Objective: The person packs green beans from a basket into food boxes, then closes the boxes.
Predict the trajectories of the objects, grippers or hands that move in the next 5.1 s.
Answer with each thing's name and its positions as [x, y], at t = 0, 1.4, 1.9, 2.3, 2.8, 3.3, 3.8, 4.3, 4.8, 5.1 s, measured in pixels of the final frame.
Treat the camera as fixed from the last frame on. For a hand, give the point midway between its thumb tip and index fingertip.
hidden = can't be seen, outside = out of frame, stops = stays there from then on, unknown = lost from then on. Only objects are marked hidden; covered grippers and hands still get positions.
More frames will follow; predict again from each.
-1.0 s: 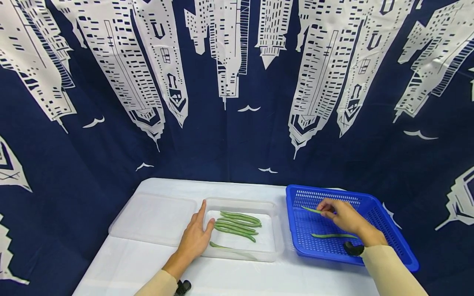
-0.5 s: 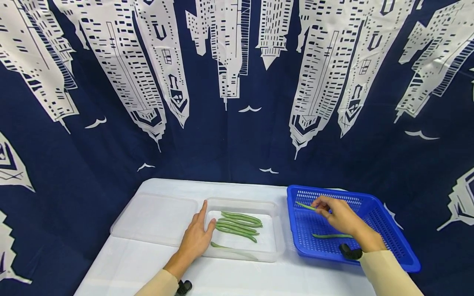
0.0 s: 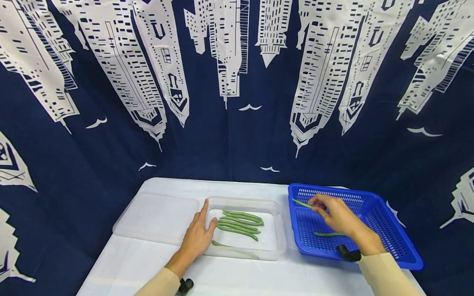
green bean: [314, 209] [279, 218] [265, 220] [252, 221] [242, 227] [237, 231] [238, 241] stops
right hand: [314, 208] [280, 219] [267, 220] [253, 221] [241, 224] [238, 226] [245, 223] [266, 217] [295, 213] [308, 217]

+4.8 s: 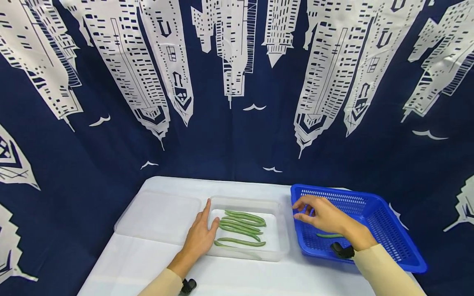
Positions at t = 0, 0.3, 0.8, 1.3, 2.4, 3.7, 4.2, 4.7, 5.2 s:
green bean: [337, 235] [337, 235] [337, 235] [340, 236] [335, 229] [321, 212] [301, 213] [282, 216] [264, 217]
right hand: [299, 214] [312, 218] [332, 232] [341, 237] [336, 231] [318, 214] [299, 214] [282, 217] [264, 220]

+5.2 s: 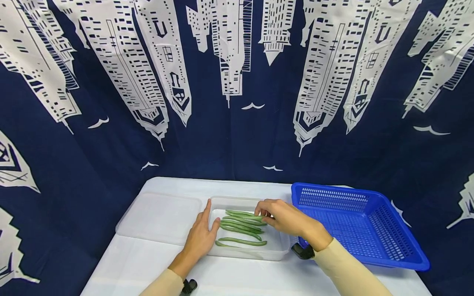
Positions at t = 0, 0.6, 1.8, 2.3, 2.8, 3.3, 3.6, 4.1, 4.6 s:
green bean: [262, 217] [248, 222] [244, 235] stops
right hand: [264, 219] [250, 223] [243, 223] [239, 220] [227, 220] [209, 225] [194, 226] [177, 231] [178, 234]

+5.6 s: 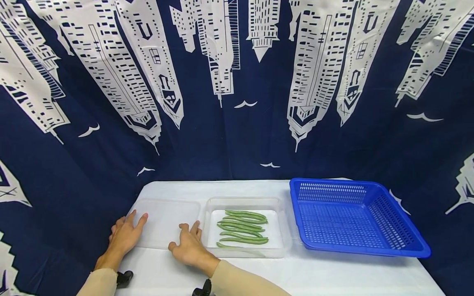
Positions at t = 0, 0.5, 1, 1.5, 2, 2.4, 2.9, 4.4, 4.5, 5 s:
translucent plastic lid: [159, 224] [157, 222] [154, 212] [153, 194] [170, 183] [188, 179] [205, 177] [242, 196] [242, 196] [242, 206]
left hand: [144, 212] [138, 210] [129, 198] [117, 188] [131, 180] [150, 178] [167, 179] [206, 198] [207, 200] [211, 207]
right hand: [179, 235] [177, 234] [178, 220] [192, 200] [218, 183] [236, 179] [254, 179] [294, 195] [293, 196] [290, 206]

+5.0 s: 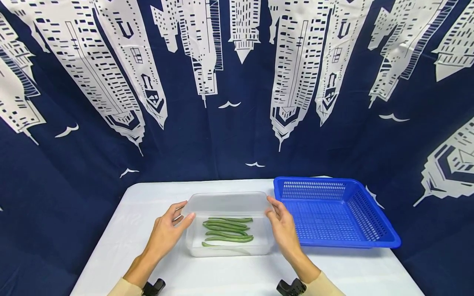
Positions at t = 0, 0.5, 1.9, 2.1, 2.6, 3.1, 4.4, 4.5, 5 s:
translucent plastic lid: [226, 204] [228, 211] [227, 218] stops
left hand: [196, 207] [199, 218] [199, 229] [200, 231] [200, 232] [200, 226] [217, 208] [217, 208] [219, 211]
right hand: [273, 203] [269, 212] [260, 228] [260, 231] [260, 233] [259, 229] [254, 203] [254, 203] [254, 210]

